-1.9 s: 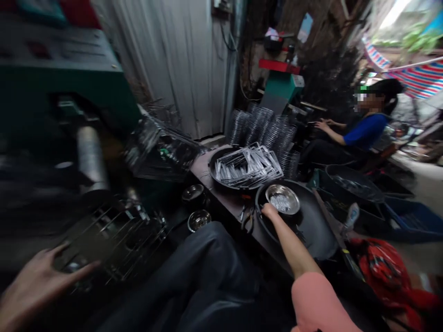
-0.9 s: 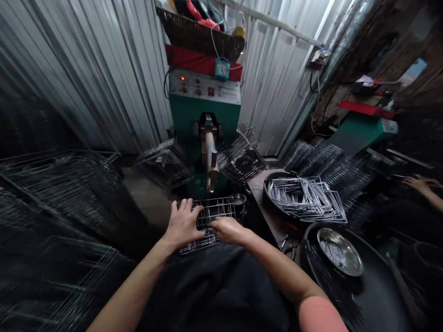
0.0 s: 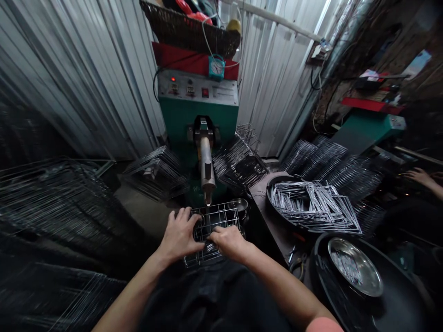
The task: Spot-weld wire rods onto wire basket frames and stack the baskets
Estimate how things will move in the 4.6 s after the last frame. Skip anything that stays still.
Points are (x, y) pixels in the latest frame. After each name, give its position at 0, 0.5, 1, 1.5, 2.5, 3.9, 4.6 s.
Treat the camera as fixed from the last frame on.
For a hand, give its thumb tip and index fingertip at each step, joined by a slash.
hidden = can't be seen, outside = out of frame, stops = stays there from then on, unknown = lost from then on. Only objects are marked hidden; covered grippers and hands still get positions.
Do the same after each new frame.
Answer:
wire basket frame: (211, 232) (210, 228) (208, 219) (206, 214) (195, 241) (175, 239) (176, 235)
left hand: (200, 241)/(200, 219) (201, 229)/(202, 209) (202, 217)/(200, 200) (204, 207)/(199, 192) (183, 248)/(173, 216) (191, 242)/(197, 213) (193, 232)/(197, 207)
right hand: (214, 241)/(210, 240) (213, 229)/(209, 228) (214, 217)/(207, 214) (217, 202)/(215, 201) (255, 246)/(254, 242) (207, 242)/(200, 238) (207, 231)/(202, 230)

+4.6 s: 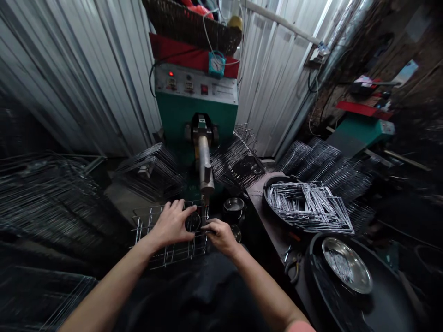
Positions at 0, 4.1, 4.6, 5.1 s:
wire basket frame: (173, 234) (193, 243) (205, 240) (205, 244)
left hand: (190, 231)/(195, 206) (186, 249)/(188, 225) (200, 251)/(195, 221) (203, 251)/(197, 222)
right hand: (205, 231)/(199, 229) (309, 269)/(305, 264) (212, 251)/(208, 253) (211, 256)/(209, 252)

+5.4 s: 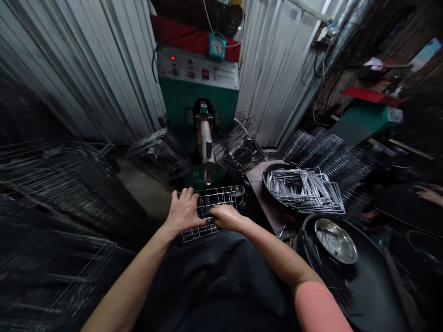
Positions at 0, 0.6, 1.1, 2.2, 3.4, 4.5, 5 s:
wire basket frame: (208, 213) (210, 205) (210, 200) (212, 213) hidden hidden hidden
left hand: (205, 219)/(198, 196) (203, 209)/(200, 189) (201, 203)/(199, 185) (209, 225)/(201, 204) unknown
right hand: (212, 221)/(208, 218) (212, 211)/(208, 209) (212, 205)/(211, 207) (214, 221)/(216, 221) (257, 239)/(257, 231) (331, 235)/(329, 237) (277, 244)/(288, 237)

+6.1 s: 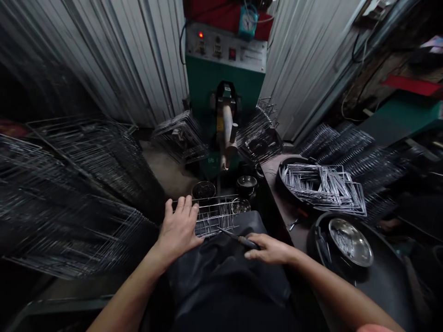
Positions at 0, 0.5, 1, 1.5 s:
dark-handled pliers: (244, 241) (235, 230) (235, 223) (234, 229)
right hand: (244, 255)/(244, 251) (235, 242)/(238, 240) (240, 232)/(240, 227) (232, 240)/(239, 242)

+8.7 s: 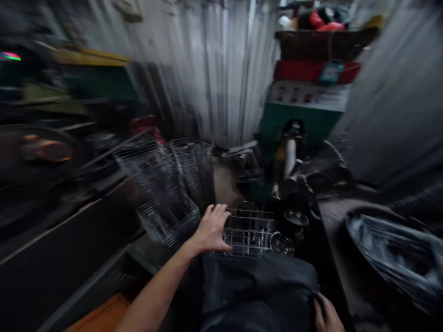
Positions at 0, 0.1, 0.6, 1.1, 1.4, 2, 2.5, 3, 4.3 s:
wire basket frame: (246, 233) (245, 233) (268, 226) (275, 231) (275, 234) (278, 230) (279, 225) (279, 221) (281, 213)
left hand: (231, 250)/(230, 215) (232, 244)/(232, 212) (262, 235)/(261, 205) (268, 239)/(269, 212) (268, 238)/(269, 213) (269, 233)/(272, 210) (270, 227)/(272, 205) (270, 222)/(272, 201) (275, 208)/(273, 195)
right hand: (311, 295)/(305, 290) (318, 296)/(310, 288) (285, 249)/(274, 246) (273, 236)/(271, 235) (274, 248)/(271, 237) (277, 238)/(274, 234) (277, 232)/(275, 230) (277, 227)/(275, 225) (282, 210)/(279, 210)

